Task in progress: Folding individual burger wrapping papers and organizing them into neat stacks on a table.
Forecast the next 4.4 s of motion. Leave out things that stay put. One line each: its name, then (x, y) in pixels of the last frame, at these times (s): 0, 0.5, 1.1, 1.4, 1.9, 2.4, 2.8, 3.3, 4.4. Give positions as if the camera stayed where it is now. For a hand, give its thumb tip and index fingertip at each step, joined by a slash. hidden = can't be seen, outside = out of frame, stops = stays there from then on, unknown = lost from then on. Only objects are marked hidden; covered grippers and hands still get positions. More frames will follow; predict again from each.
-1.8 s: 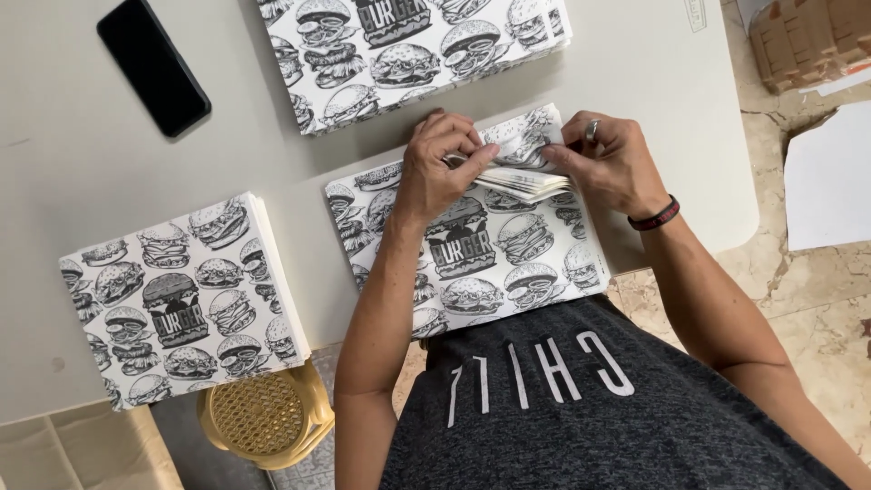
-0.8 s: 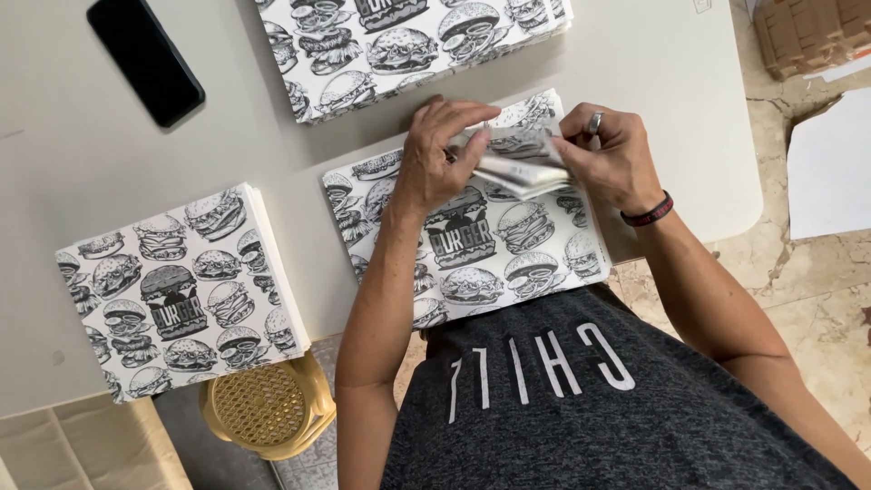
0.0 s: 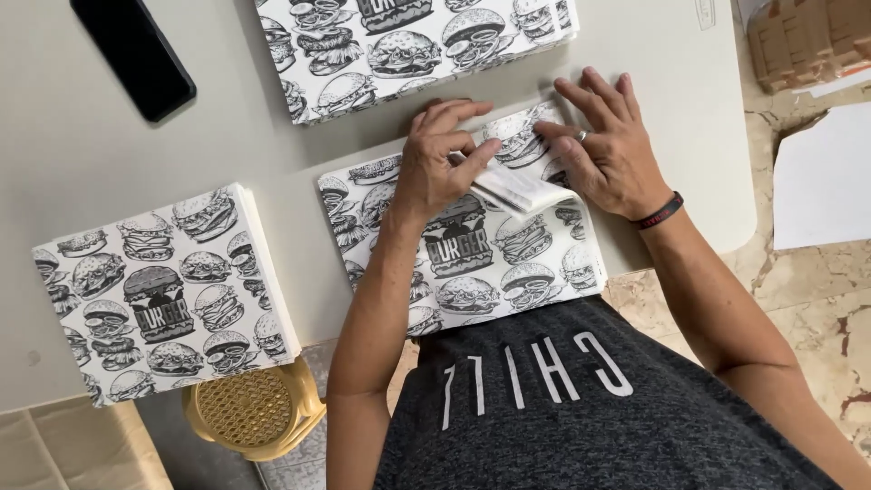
left hand: (495, 145)/(482, 161) (492, 150)/(480, 164) (498, 150)/(480, 164) (492, 141)/(479, 167) (494, 146)/(476, 162) (496, 145)/(479, 166) (496, 143)/(477, 131) (495, 139)/(479, 162) (493, 137)/(479, 163)
right hand: (561, 142)/(536, 128) (586, 133)/(555, 119) (564, 156)/(534, 134) (581, 135)/(551, 124) (573, 146)/(540, 130) (572, 134)/(549, 123) (591, 129)/(557, 117) (569, 139)/(539, 129) (582, 128)/(552, 124)

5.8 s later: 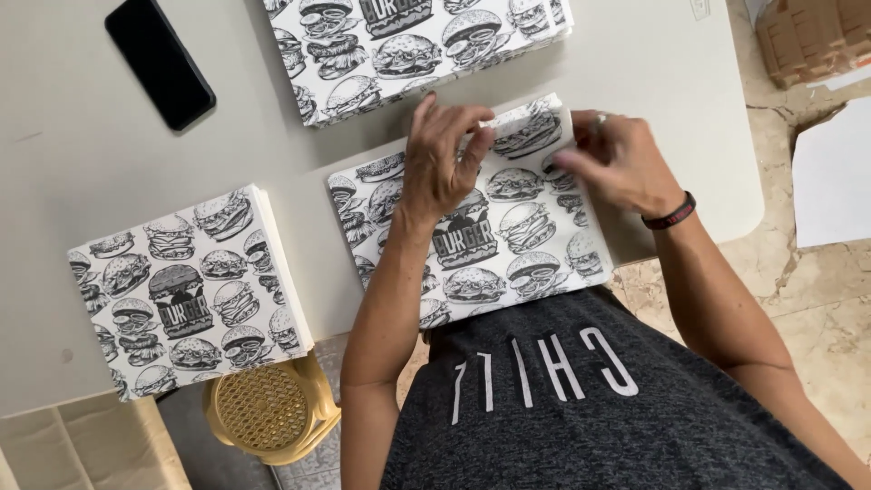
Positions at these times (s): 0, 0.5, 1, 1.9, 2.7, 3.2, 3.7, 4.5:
first bundle of burger-print wrapping papers: (468, 222) (460, 234) (470, 256) (501, 265) outside outside outside outside
left hand: (494, 132)/(495, 116) (381, 232)/(328, 211) (355, 274)/(353, 256) (350, 242)/(354, 224) outside (282, 23)/outside (274, 51)/(275, 15) (282, 50)/(275, 17)
right hand: (548, 156)/(552, 129) (548, 154)/(559, 154) (586, 179)/(582, 172) (618, 187)/(610, 152) outside outside outside outside

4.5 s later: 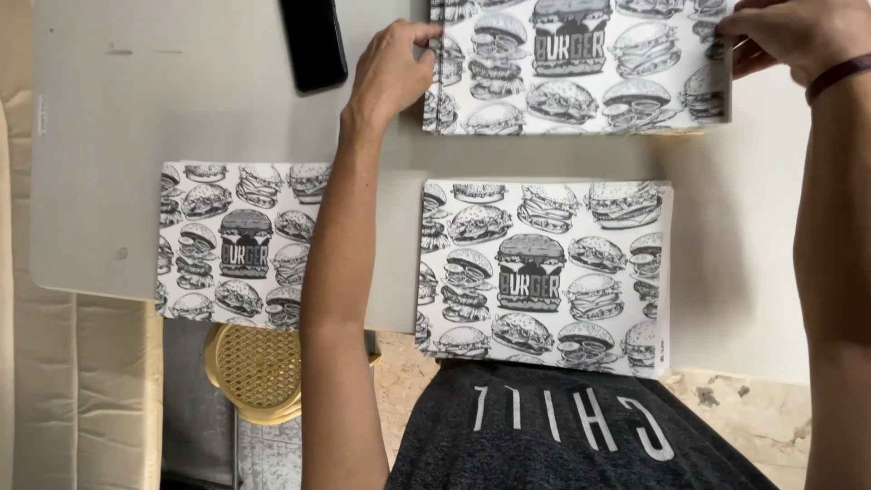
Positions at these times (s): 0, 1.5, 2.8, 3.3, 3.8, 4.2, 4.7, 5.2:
first bundle of burger-print wrapping papers: (574, 44) (534, 122) (534, 122) (534, 122) (534, 122) (534, 122) hidden hidden
second bundle of burger-print wrapping papers: (245, 245) (245, 245) (240, 242) (259, 239) (311, 293) (528, 262) (538, 260) (554, 287)
thin sheaf of burger-print wrapping papers: (536, 272) (530, 284) (571, 228) stops
left hand: (431, 56)/(435, 25) (457, 203)/(459, 185) (175, 224)/(135, 212) (183, 239)/(183, 224) (233, 315)/(236, 300) (458, 257)/(445, 251) (462, 243)/(421, 233) (486, 297)/(480, 252)
right hand: (722, 31)/(723, 34) (627, 202)/(627, 191) (320, 257)/(329, 242) (342, 240)/(352, 238) (449, 265)/(442, 257) (606, 249)/(601, 248) (610, 338)/(568, 317) (650, 274)/(657, 284)

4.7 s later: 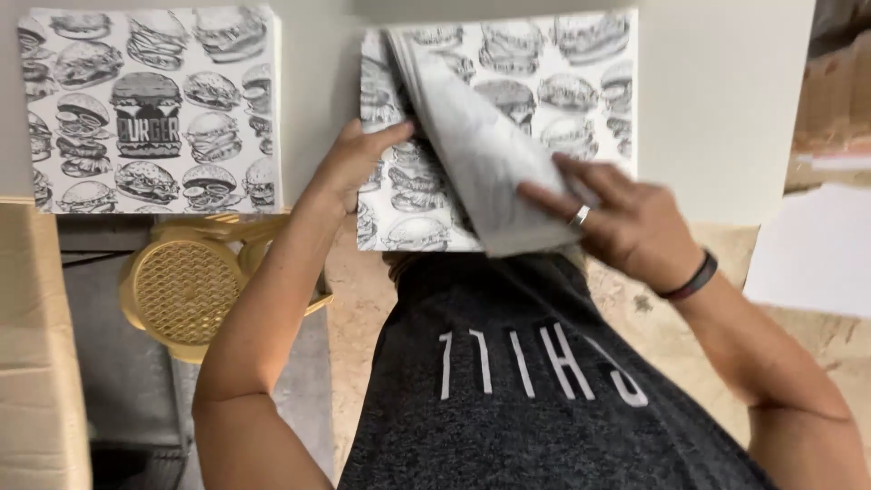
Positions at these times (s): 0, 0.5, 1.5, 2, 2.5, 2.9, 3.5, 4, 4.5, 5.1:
second bundle of burger-print wrapping papers: (497, 139) (520, 163) (512, 188) (509, 193) (503, 186) (500, 183) (501, 194) (498, 202) (509, 205) (517, 214)
left hand: (412, 121)/(364, 127) (442, 173)/(433, 120) (416, 150)/(389, 131) (408, 146)/(376, 146) (404, 143)/(360, 145) (399, 115)/(386, 130) (415, 150)/(404, 137) (409, 160)/(386, 146) (412, 179)/(418, 129) (406, 196)/(440, 148)
right hand: (576, 210)/(532, 188) (614, 142)/(620, 154) (603, 165)/(608, 127) (599, 164)/(611, 134) (599, 154)/(621, 145) (604, 140)/(626, 134) (608, 148)/(604, 147) (599, 171)/(590, 136) (598, 150)/(595, 133) (605, 149)/(605, 139)

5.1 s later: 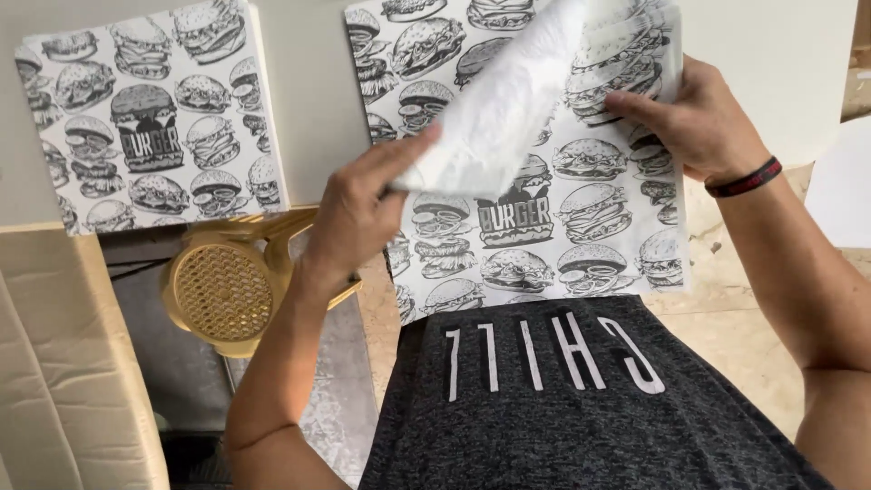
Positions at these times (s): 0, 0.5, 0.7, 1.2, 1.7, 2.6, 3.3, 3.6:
second bundle of burger-print wrapping papers: (517, 188) (516, 184) (513, 181) (512, 114) (517, 18) (533, 89) (521, 108) (513, 111)
thin sheaf of burger-print wrapping papers: (422, 57) (422, 57) (422, 57) (422, 57) (422, 57) (422, 57) (422, 57) outside
left hand: (401, 182)/(425, 128) (411, 162)/(407, 154) (409, 160)/(403, 114) (371, 144)/(367, 133) (388, 92)/(359, 98) (387, 76)/(385, 84) (412, 93)/(388, 75) (407, 96)/(363, 74)
right hand: (612, 103)/(613, 91) (611, 89)/(632, 96) (613, 112)/(624, 85) (662, 84)/(664, 42) (683, 31)/outside (699, 49)/(710, 27) (640, 44)/(682, 88) outside

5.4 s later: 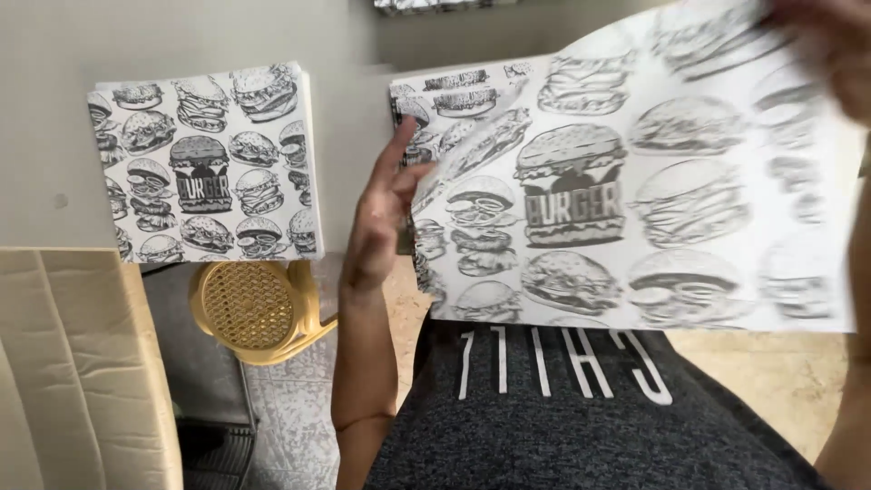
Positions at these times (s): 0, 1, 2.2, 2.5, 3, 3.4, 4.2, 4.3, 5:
left hand: (392, 236)/(403, 125) (445, 89)/(439, 82) (420, 175)/(370, 131) (540, 113)/(530, 56) (567, 100)/(550, 53) (580, 96)/(568, 52) (571, 107)/(546, 124) (575, 105)/(546, 126) (568, 98)/(569, 65)

